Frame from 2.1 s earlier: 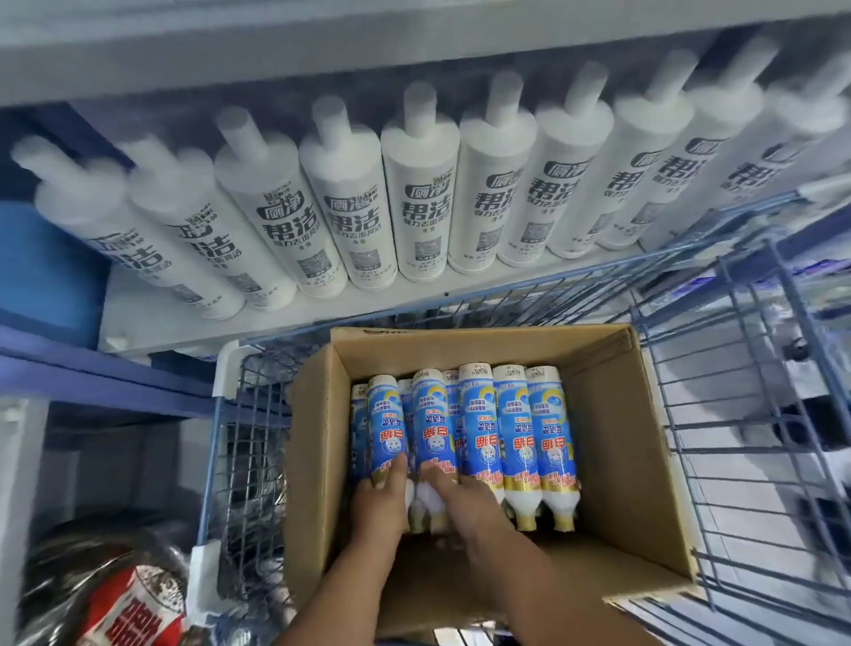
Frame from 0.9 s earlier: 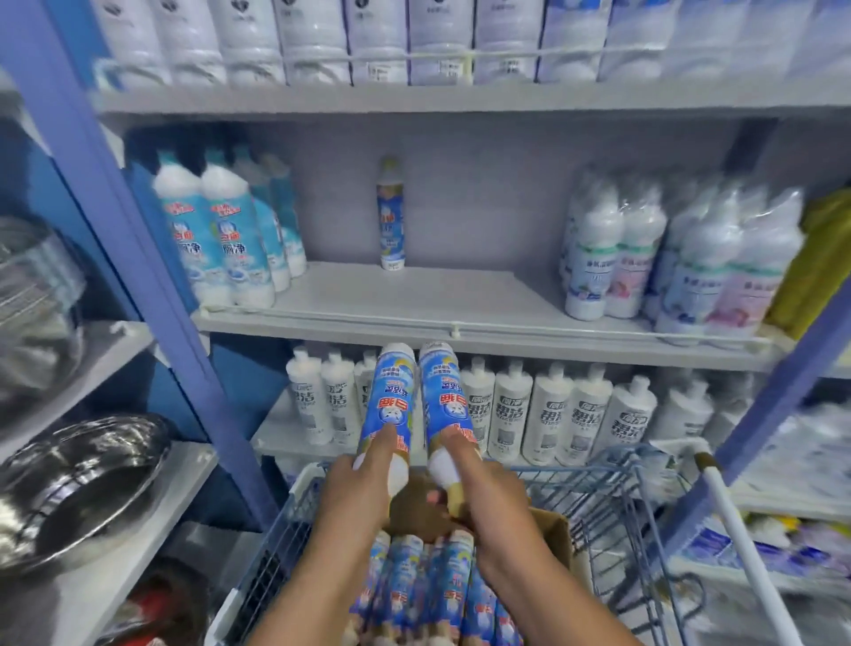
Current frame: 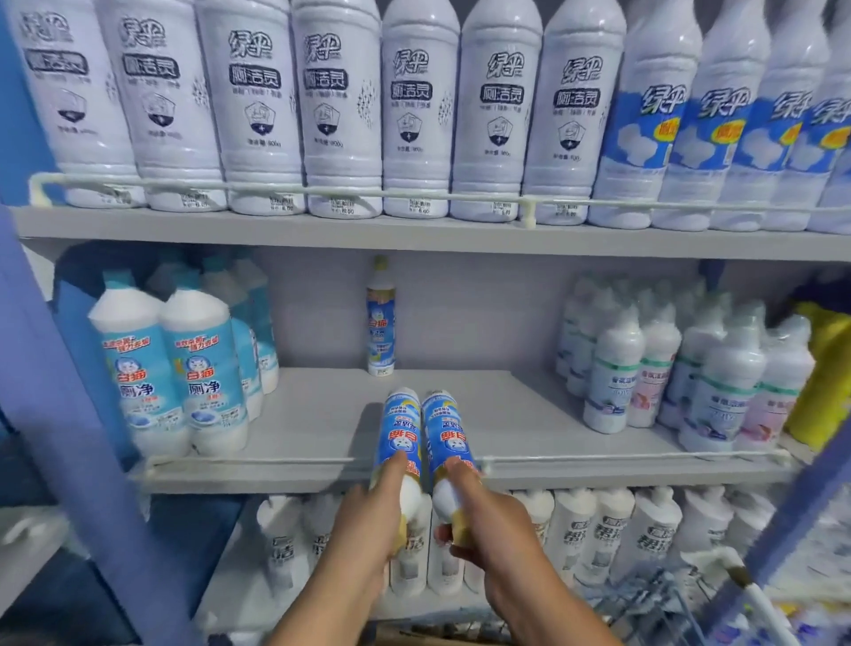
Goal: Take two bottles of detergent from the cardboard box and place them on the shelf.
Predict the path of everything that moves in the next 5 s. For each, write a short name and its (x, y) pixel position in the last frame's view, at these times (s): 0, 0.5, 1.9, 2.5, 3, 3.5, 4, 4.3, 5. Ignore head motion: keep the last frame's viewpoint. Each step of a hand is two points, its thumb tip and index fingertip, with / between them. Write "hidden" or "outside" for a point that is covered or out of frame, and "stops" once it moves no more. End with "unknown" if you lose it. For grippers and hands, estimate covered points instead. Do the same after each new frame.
blue-label detergent bottle with gold cap: (400, 450) (395, 437) (401, 369) (410, 358) (411, 350) (409, 341) (408, 332) (408, 329) (409, 325)
blue-label detergent bottle with gold cap: (447, 450) (429, 428) (437, 363) (445, 351) (447, 344) (443, 333) (440, 325) stops
left hand: (395, 451)/(401, 485) (400, 428)/(403, 474) (415, 329)/(403, 334) (422, 303)/(418, 301) (420, 397)/(407, 368) (424, 390)/(404, 372) (423, 373)/(398, 366) (414, 372)/(399, 367) (416, 365)/(394, 367)
right hand: (445, 464)/(439, 494) (431, 433)/(427, 465) (430, 339)/(432, 344) (444, 286)/(439, 296) (421, 393)/(443, 360) (433, 379)/(444, 356) (426, 371)/(435, 351) (424, 370)/(441, 350) (430, 362)/(441, 349)

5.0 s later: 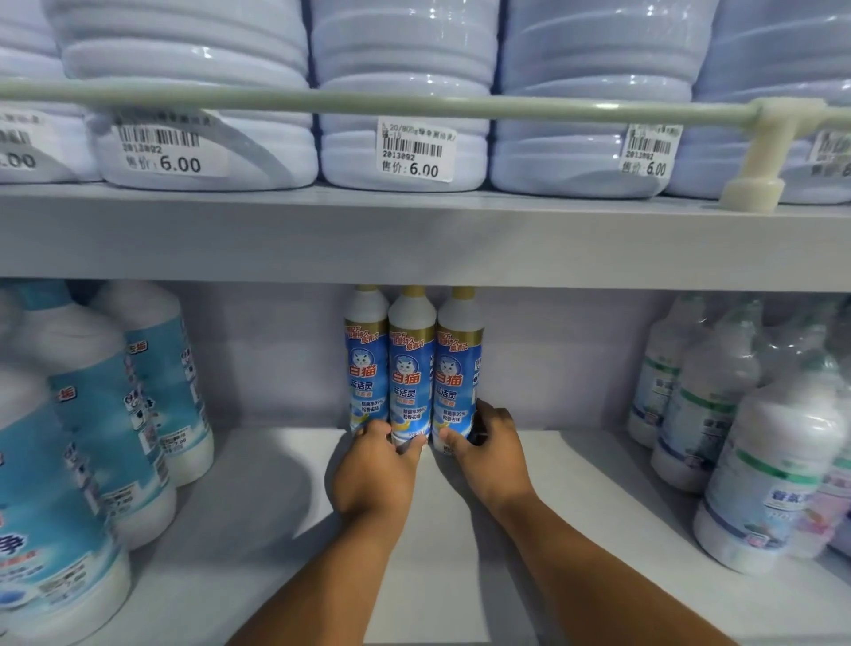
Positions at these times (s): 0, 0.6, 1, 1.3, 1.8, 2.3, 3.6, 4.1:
left hand: (421, 432)/(389, 433) (362, 409)/(333, 385) (385, 413)/(362, 386) (405, 419)/(368, 388) (383, 417)/(361, 387) (386, 417)/(364, 397) outside outside
right hand: (442, 427)/(459, 403) (442, 423)/(457, 397) (449, 421)/(460, 400) (428, 422)/(454, 396) (437, 418)/(454, 398) (441, 421)/(455, 403) outside outside

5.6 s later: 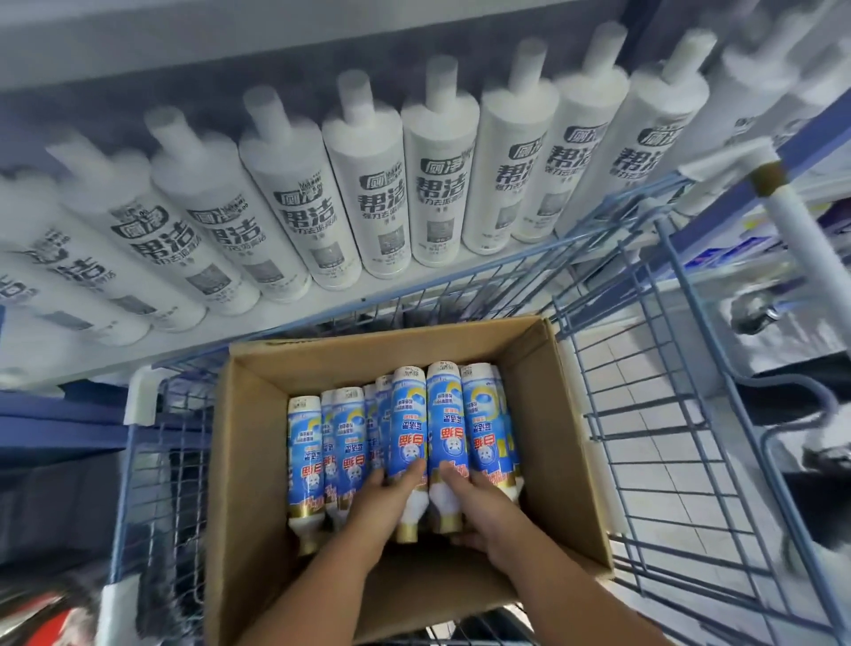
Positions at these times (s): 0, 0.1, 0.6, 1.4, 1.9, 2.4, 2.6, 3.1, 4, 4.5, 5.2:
blue-label detergent bottle with gold cap: (410, 442) (408, 443) (391, 497) hidden hidden hidden hidden hidden hidden hidden outside
blue-label detergent bottle with gold cap: (447, 437) (448, 439) (468, 514) hidden hidden hidden hidden hidden hidden hidden outside
left hand: (424, 458)/(403, 462) (424, 448)/(400, 458) (408, 472)/(409, 501) unknown
right hand: (440, 462)/(447, 474) (436, 462)/(442, 476) (437, 498)/(441, 498) unknown

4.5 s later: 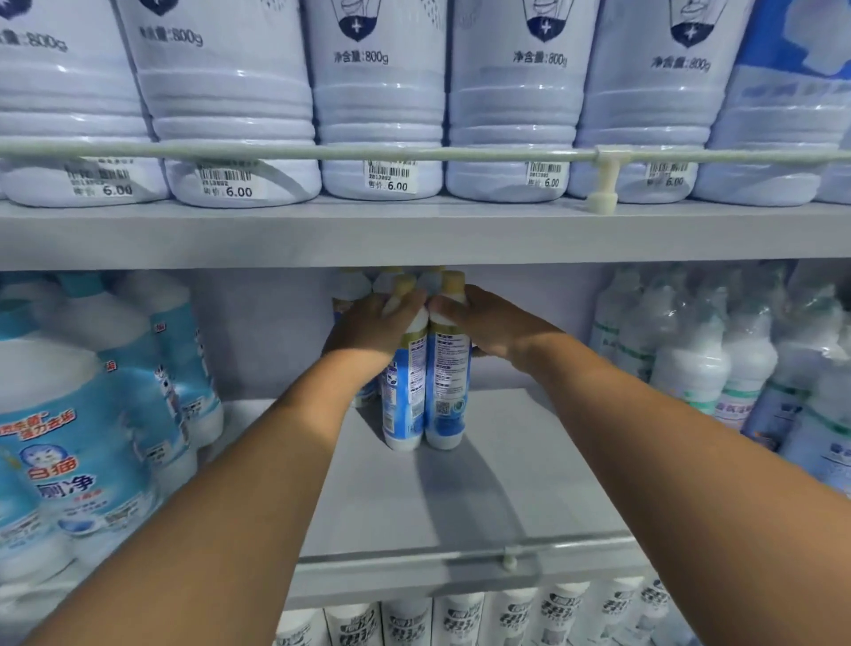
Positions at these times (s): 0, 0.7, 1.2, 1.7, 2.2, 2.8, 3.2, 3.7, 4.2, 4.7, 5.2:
blue-label detergent bottle with gold cap: (404, 370) (396, 351) stops
blue-label detergent bottle with gold cap: (448, 368) (440, 350) stops
left hand: (425, 288)/(409, 305) (412, 421)/(390, 393) (409, 418)/(392, 396) (408, 415)/(388, 395) (413, 413)/(387, 393) (412, 413)/(388, 393) (404, 430)/(382, 395) (431, 566)/(390, 478) outside outside outside
right hand: (429, 297)/(424, 304) (429, 413)/(433, 380) (428, 410)/(441, 383) (427, 409)/(440, 383) (422, 408)/(442, 383) (422, 409)/(440, 387) (428, 437)/(450, 425) (495, 572)/(530, 484) outside outside outside

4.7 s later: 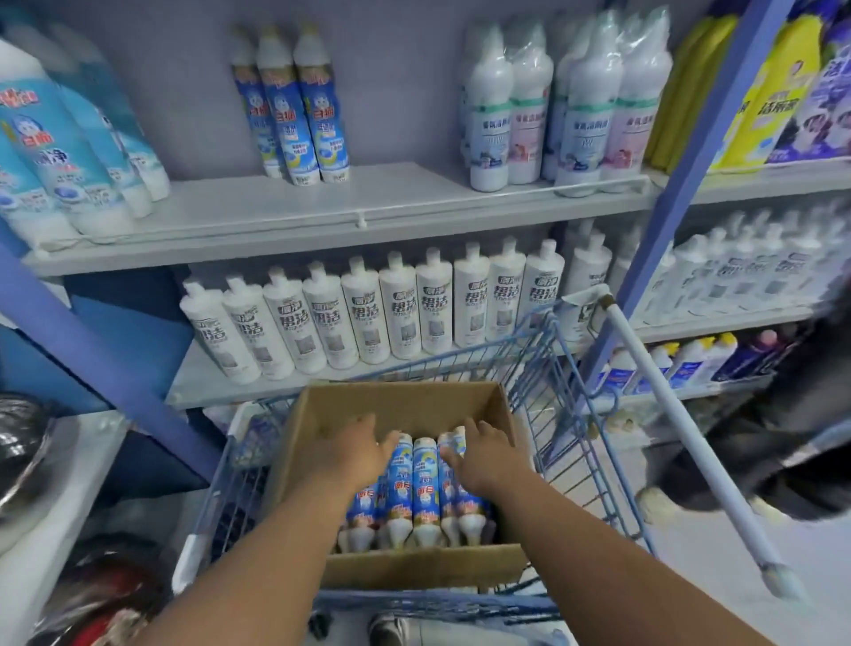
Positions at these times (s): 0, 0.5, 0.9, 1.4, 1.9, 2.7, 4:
blue-label detergent bottle with gold cap: (399, 487) (399, 487) (399, 486) (399, 477) (382, 457) (246, 316) (232, 195)
blue-label detergent bottle with gold cap: (469, 493) (469, 493) (468, 484) (461, 472) (431, 462) (321, 310) (290, 193)
left hand: (399, 429)/(372, 414) (395, 468)/(384, 495) (408, 494)/(390, 519) (412, 481)/(396, 503) (387, 456)/(384, 495) (237, 303)/(263, 345) (221, 173)/(216, 204)
right hand: (443, 445)/(471, 418) (440, 484)/(463, 487) (456, 507)/(472, 528) (440, 486)/(456, 499) (415, 473)/(421, 493) (299, 330)/(316, 355) (271, 177)/(311, 194)

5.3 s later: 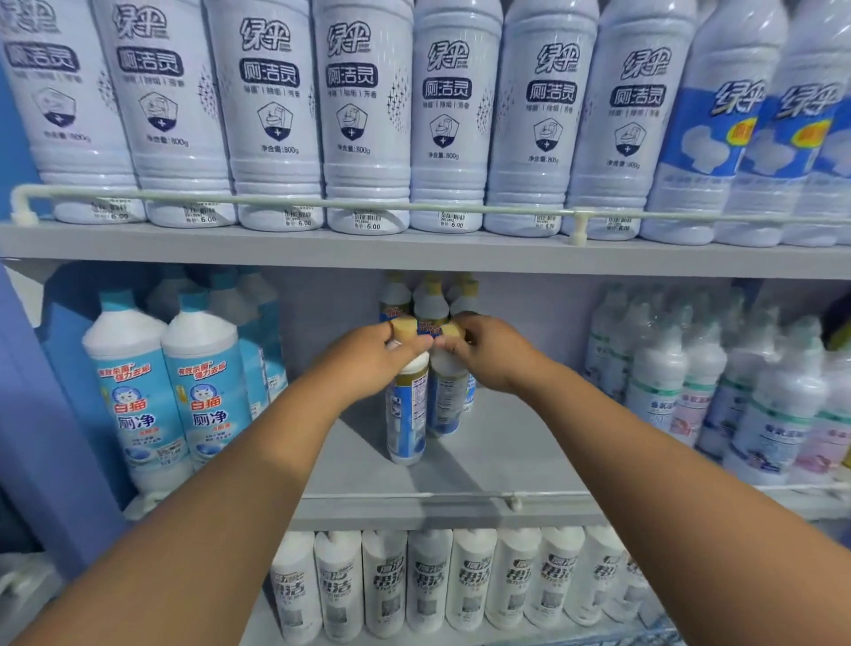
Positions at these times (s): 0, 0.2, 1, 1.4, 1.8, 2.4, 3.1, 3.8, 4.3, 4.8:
blue-label detergent bottle with gold cap: (465, 306) (465, 306) (465, 306) (465, 306) (465, 306) (465, 306) (465, 306) (465, 306) (465, 306) (465, 351)
blue-label detergent bottle with gold cap: (407, 396) (412, 361) (396, 320) (391, 312) (391, 316) (391, 315) (386, 314) (416, 292) stops
blue-label detergent bottle with gold cap: (449, 382) (447, 369) (441, 366) (436, 362) (434, 366) (433, 364) (435, 365) (423, 364) (392, 367) (389, 364)
left hand: (432, 336)/(410, 348) (430, 357)/(409, 339) (402, 405)/(392, 375) (402, 402)/(387, 372) (401, 403)/(385, 379) (398, 403)/(390, 383) (399, 393)/(386, 379) (433, 413)/(417, 387) (403, 405)/(387, 387) (396, 421)/(383, 395)
right hand: (434, 336)/(450, 344) (439, 317)/(444, 320) (423, 412)/(436, 388) (421, 417)/(434, 395) (423, 420)/(433, 399) (416, 420)/(435, 398) (420, 421)/(430, 395) (427, 416)/(421, 401) (463, 409)/(479, 378) (451, 391)/(467, 382)

